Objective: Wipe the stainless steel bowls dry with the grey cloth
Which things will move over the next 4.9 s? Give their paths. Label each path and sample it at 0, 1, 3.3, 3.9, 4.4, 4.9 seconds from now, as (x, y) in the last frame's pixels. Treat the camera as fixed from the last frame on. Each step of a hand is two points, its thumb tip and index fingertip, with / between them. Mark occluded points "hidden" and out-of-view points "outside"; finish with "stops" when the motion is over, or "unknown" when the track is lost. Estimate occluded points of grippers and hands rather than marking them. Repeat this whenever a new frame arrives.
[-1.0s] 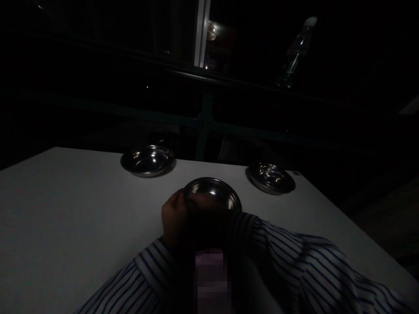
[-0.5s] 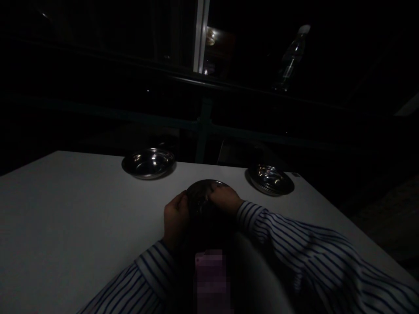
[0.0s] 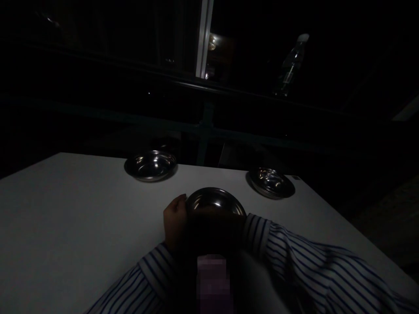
grey cloth: (201, 207) (195, 203) (187, 211) (212, 201) (188, 213) (196, 209)

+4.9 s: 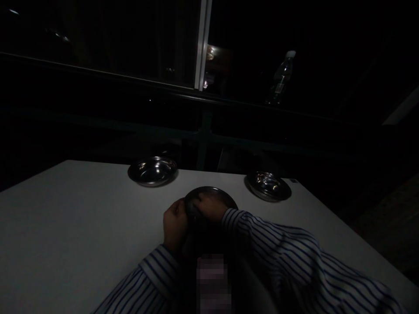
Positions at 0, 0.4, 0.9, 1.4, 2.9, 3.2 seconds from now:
grey cloth: (195, 212) (200, 213) hidden hidden (215, 204) (221, 220)
left hand: (184, 201)/(189, 201) (185, 201)/(190, 200) (177, 201)/(181, 198) (180, 201)/(184, 199) (212, 203)/(209, 199) (200, 206)/(197, 210)
right hand: (199, 211)/(194, 208) (211, 212)/(206, 209) (192, 226)/(187, 224) unknown

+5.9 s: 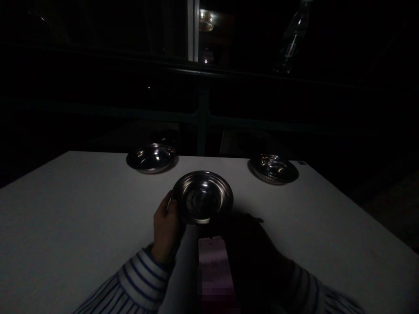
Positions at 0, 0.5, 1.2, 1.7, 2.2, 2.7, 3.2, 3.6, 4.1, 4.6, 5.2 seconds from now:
right hand: (215, 237)/(208, 226) (224, 235)/(219, 224) (221, 238)/(213, 224) (228, 230)/(221, 215) (236, 216)/(225, 208) (243, 214)/(226, 197) (239, 224)/(220, 206) (243, 207)/(226, 193) (239, 199)/(230, 200) (237, 196)/(233, 198) (233, 188)/(229, 191)

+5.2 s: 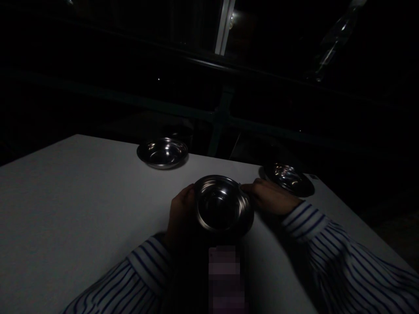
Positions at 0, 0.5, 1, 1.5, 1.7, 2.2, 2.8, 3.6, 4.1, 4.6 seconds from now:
grey cloth: (245, 200) (243, 194) hidden hidden hidden (194, 196) (189, 200) (228, 212) (258, 221) (260, 210)
left hand: (199, 189)/(207, 188) (197, 189)/(204, 188) (198, 188)/(205, 191) (195, 189)/(201, 191) (197, 187)/(203, 191) (183, 183)/(190, 189) (172, 182)/(183, 186) (185, 181)/(191, 188) (185, 183)/(190, 193) (188, 181)/(190, 194)
right hand: (248, 195)/(241, 197) (244, 190)/(237, 195) (235, 185)/(230, 187) (203, 187)/(198, 188) (216, 182)/(212, 184) (199, 194)/(190, 193) (196, 209)/(188, 207) unknown

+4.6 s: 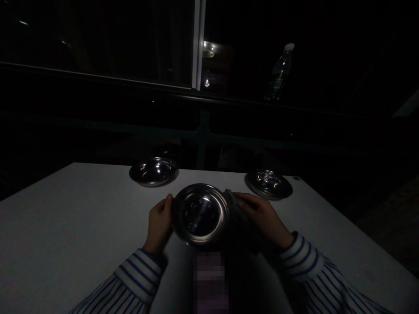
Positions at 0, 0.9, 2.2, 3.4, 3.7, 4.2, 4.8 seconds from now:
stainless steel bowl: (201, 215) (225, 215) stops
grey cloth: (237, 214) (238, 202) (237, 198) (237, 191) (242, 191) (257, 189) (248, 187)
left hand: (176, 195)/(179, 206) (229, 178)/(223, 174) (234, 180)/(231, 181) (227, 174)/(222, 170) (231, 177)/(226, 173) (236, 185)/(233, 190) (239, 181)/(235, 179)
right hand: (236, 202)/(229, 197) (234, 182)/(228, 177) (246, 184)/(242, 190) (247, 187)/(241, 194) (254, 177)/(251, 187) (273, 165)/(264, 170) (271, 162)/(262, 159)

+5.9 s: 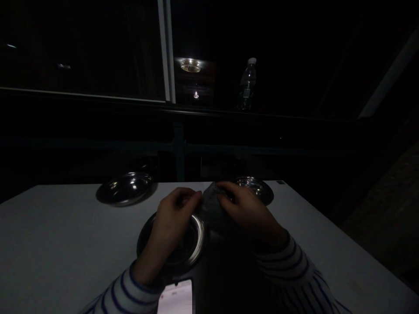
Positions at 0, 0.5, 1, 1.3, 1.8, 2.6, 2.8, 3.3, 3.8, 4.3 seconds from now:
grey cloth: (213, 208) (210, 220) (207, 216) (208, 214) (209, 205) (217, 214) (194, 219) (195, 224) (204, 209) (202, 214)
left hand: (202, 193)/(197, 194) (205, 199)/(205, 197) (181, 192)/(183, 198) (173, 188)/(171, 185) (179, 192)/(178, 191) (203, 208)/(205, 214) (194, 194)/(199, 197) (190, 192)/(198, 202) (201, 215)/(203, 216) (198, 203)/(202, 200)
right hand: (219, 195)/(211, 187) (208, 201)/(203, 196) (232, 192)/(228, 191) (246, 181)/(238, 174) (249, 181)/(245, 182) (237, 179)/(233, 177) (224, 230)/(209, 220) (210, 203)/(211, 201) (215, 196)/(212, 197) (209, 211)/(206, 206)

